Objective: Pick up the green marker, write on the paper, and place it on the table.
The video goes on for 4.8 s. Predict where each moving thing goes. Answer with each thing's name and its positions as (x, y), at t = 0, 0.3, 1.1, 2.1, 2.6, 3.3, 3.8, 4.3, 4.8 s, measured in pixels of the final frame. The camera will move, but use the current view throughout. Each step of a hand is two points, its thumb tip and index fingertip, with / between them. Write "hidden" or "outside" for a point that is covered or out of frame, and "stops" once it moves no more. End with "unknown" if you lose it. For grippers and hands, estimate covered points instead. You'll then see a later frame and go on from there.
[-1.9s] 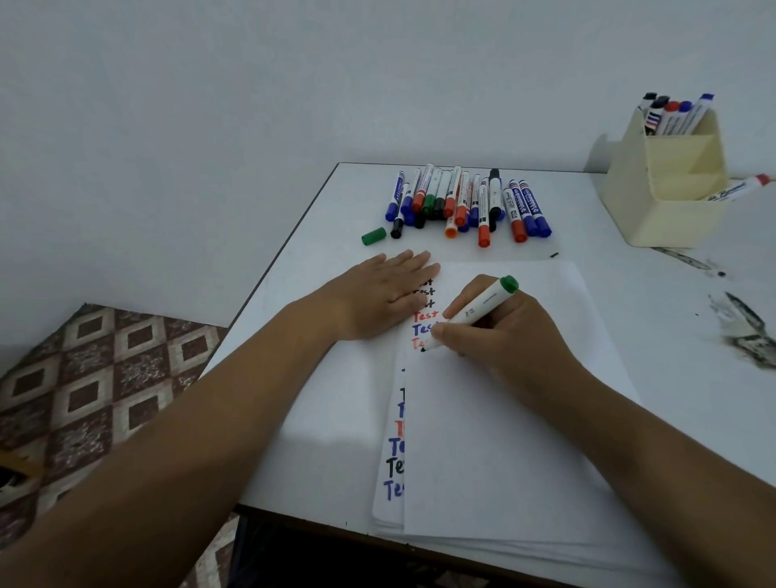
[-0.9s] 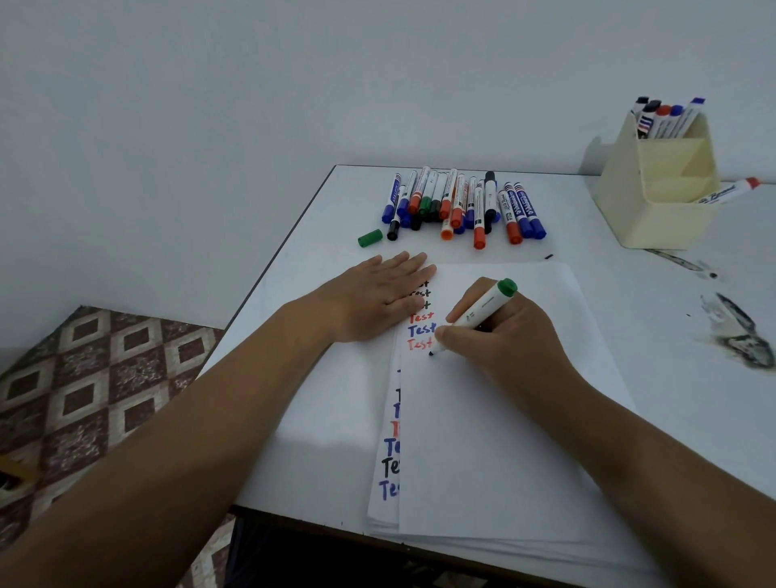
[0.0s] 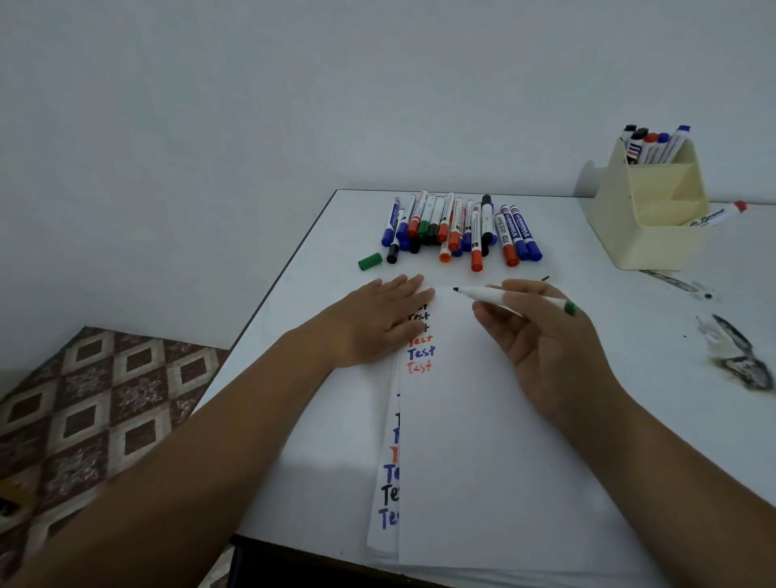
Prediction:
green marker: (512, 298) (489, 298) (469, 301) (461, 302) (537, 267) (696, 308) (718, 308) (728, 316) (728, 316)
green marker cap: (370, 261) (373, 260) (405, 282) (421, 286) (506, 249) (672, 286) (700, 283) stops
left hand: (419, 320)/(429, 285) (379, 269)/(375, 242) (389, 282)/(405, 273) (402, 281)/(423, 275) (445, 326)/(428, 272) (445, 332)/(431, 279) (446, 331)/(432, 277) (449, 329)/(431, 276) (380, 246)/(387, 236)
right hand: (506, 295)/(505, 286) (494, 300)/(490, 291) (488, 304)/(477, 293) (476, 305)/(468, 288) (547, 279)/(546, 254) (711, 320)/(708, 321) (721, 315)/(726, 312) (531, 321)/(532, 271) (478, 345)/(477, 292)

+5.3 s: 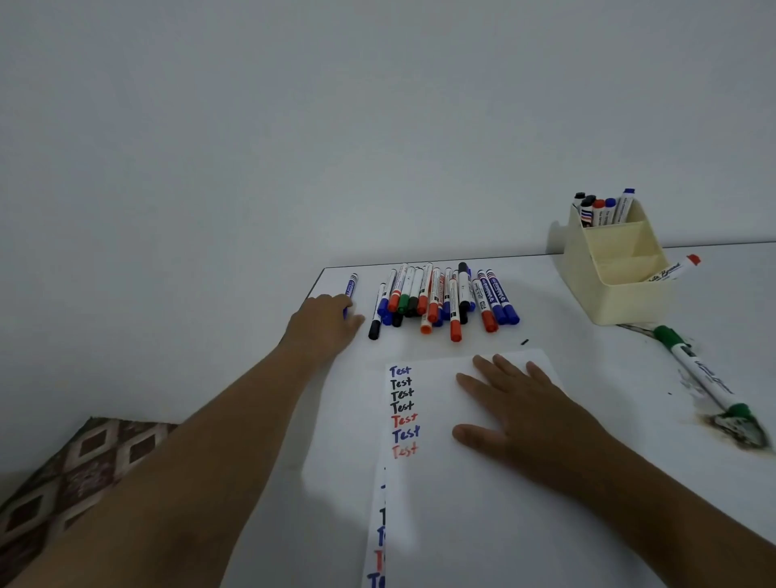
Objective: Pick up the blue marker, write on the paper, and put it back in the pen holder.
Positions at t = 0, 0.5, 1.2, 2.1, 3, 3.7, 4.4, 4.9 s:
slim blue marker: (349, 292) (357, 275) (496, 361) (524, 349) (523, 356) (469, 386) (445, 419) (456, 411)
blue marker cap: (356, 310) (341, 303) hidden (391, 343) stops
left hand: (358, 313)/(348, 311) (340, 308)/(352, 300) (462, 366)/(458, 371) (397, 347)/(403, 332) (404, 420)/(409, 368) (397, 415)/(407, 370) stops
right hand: (459, 426)/(456, 367) (460, 425)/(460, 362) (498, 368)/(489, 365) (546, 327)/(517, 357) (542, 331)/(510, 360) (433, 404)/(435, 391) (407, 435)/(408, 439) (418, 425)/(417, 431)

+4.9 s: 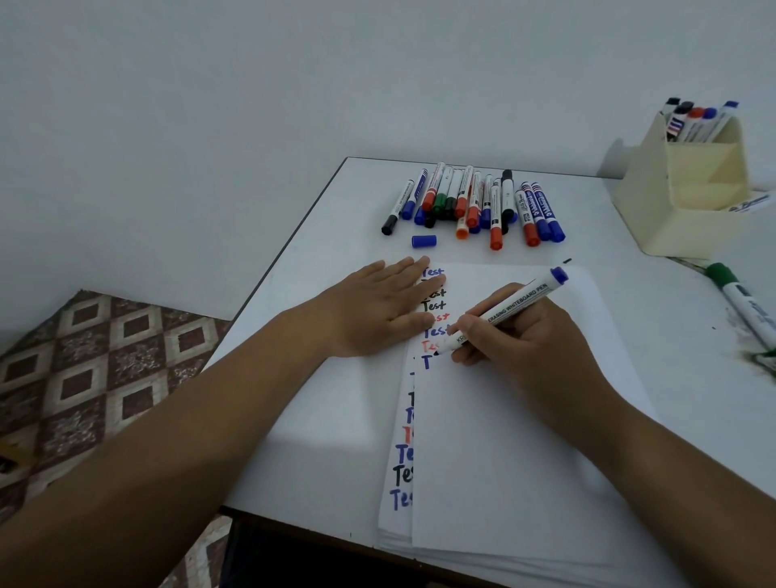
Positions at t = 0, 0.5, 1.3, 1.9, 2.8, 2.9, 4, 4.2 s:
slim blue marker: (504, 310) (501, 316) (511, 311) (554, 287) (533, 265) (529, 265) (519, 273) (532, 271)
blue marker cap: (423, 241) (423, 241) (423, 241) (423, 241) (421, 238) (423, 239) (450, 261) (463, 254)
left hand: (428, 312)/(442, 270) (428, 313)/(442, 271) (428, 313)/(441, 269) (429, 311)/(440, 270) (409, 236)/(418, 226) (408, 237)/(422, 227) (452, 269)/(458, 248) (456, 301)/(449, 245)
right hand: (462, 318)/(461, 324) (459, 327)/(461, 334) (466, 322)/(468, 330) (511, 284)/(509, 281) (537, 271)/(524, 262) (533, 272)/(520, 262) (533, 265)/(513, 265) (533, 279)/(522, 264)

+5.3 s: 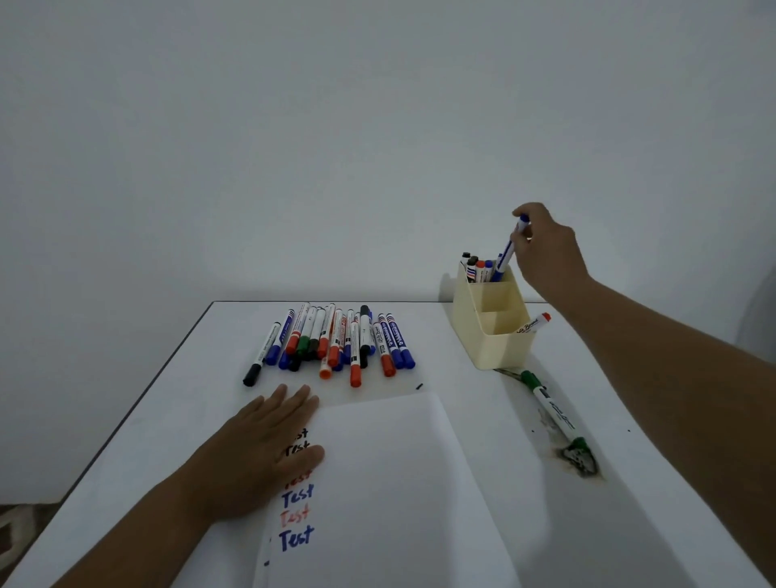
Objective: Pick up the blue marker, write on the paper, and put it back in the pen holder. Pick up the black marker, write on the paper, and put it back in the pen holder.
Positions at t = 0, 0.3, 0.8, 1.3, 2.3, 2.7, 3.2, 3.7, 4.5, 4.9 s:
slim blue marker: (510, 249) (497, 271) stops
black marker: (262, 354) (262, 354) (262, 354) (266, 344) (322, 335) (375, 377) (406, 412) (405, 419) (355, 473) (349, 483)
black marker cap: (252, 376) (252, 376) (252, 376) hidden hidden hidden (268, 382) (279, 390) stops
left hand: (317, 453)/(318, 393) (317, 452)/(320, 393) (321, 449)/(319, 391) (277, 382)/(271, 375) (291, 363)/(309, 368) (343, 403)/(348, 379) (269, 387)/(278, 376) (285, 396)/(287, 369) (301, 480)/(322, 431) (301, 479)/(322, 431)
right hand: (522, 229)/(518, 217) (510, 268)/(502, 252) (404, 347)/(405, 284) (367, 472)/(377, 401) (365, 479)/(375, 406) (369, 362)/(355, 378) (412, 389)/(398, 403) (403, 395)/(393, 410) (299, 519)/(314, 504) (297, 531)/(309, 518)

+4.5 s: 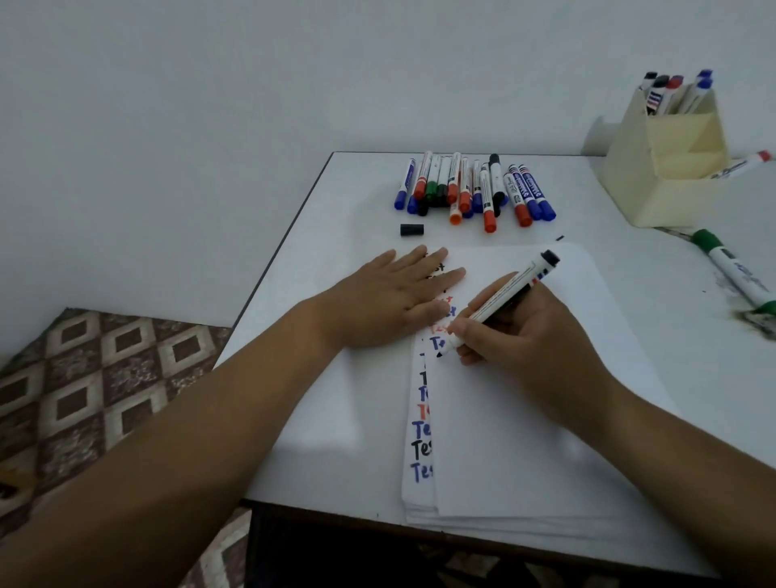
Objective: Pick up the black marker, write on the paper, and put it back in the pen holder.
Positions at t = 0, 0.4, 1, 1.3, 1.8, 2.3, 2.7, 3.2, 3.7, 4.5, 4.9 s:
black marker: (503, 298) (495, 308) (504, 306) (506, 305) (512, 303) (519, 298) (562, 246) (560, 236) (545, 233) (543, 238) (522, 247)
black marker cap: (412, 229) (412, 229) (412, 229) (412, 229) (412, 229) (412, 229) (412, 229) (412, 229) (432, 226) (463, 238) (452, 246)
left hand: (444, 302)/(460, 266) (444, 301)/(460, 265) (444, 302)/(460, 266) (444, 302)/(460, 266) (444, 302)/(460, 266) (444, 302)/(460, 266) (445, 303)/(460, 265) (402, 237)/(396, 215) (427, 227)/(437, 219) (451, 234)/(469, 239) (454, 246)/(456, 227)
right hand: (456, 322)/(466, 315) (454, 332)/(463, 325) (460, 330)/(468, 324) (462, 330)/(470, 325) (466, 327)/(475, 321) (472, 322)/(481, 315) (516, 256)/(534, 243) (556, 232)/(558, 235) (541, 241)/(527, 234) (537, 236)/(525, 238) (518, 248)/(512, 248)

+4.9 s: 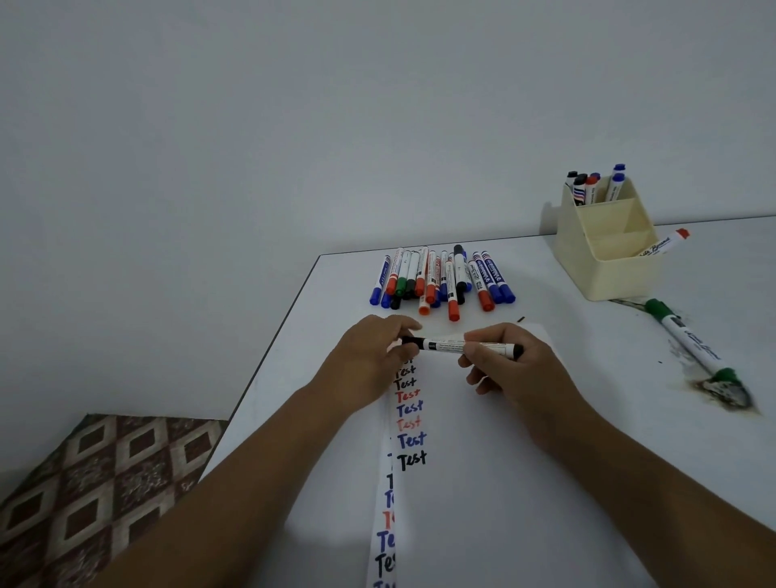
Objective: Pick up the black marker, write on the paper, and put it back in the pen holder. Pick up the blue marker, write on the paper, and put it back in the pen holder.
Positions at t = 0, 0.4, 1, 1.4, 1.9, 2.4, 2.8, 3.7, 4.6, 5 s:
black marker: (462, 347) (474, 332) (625, 124) (629, 128) (600, 184) (613, 185) stops
black marker cap: (412, 343) (422, 333) (588, 171) (605, 167) hidden hidden hidden hidden hidden hidden
blue marker with striped label: (381, 280) (381, 280) (381, 280) (381, 280) (381, 280) (381, 280) (381, 280) (406, 270) (498, 330) (489, 374)
blue marker cap: (375, 297) (375, 297) (375, 297) (375, 297) (375, 297) (375, 297) (374, 299) hidden (366, 316) (373, 314)
left hand: (417, 341)/(419, 322) (427, 370)/(409, 326) (427, 370)/(413, 323) (426, 370)/(413, 321) (426, 368)/(413, 319) (404, 331)/(402, 318) (359, 304)/(378, 298) (377, 296)/(385, 298) (367, 322)/(368, 310) (377, 319)/(379, 301)
right hand: (470, 341)/(465, 341) (480, 341)/(482, 326) (641, 115)/(653, 59) (642, 119)/(646, 79) (606, 187)/(604, 159) (463, 352)/(457, 308) (456, 377)/(456, 337) (423, 333)/(442, 275) (501, 312)/(493, 322) (489, 353)/(477, 364)

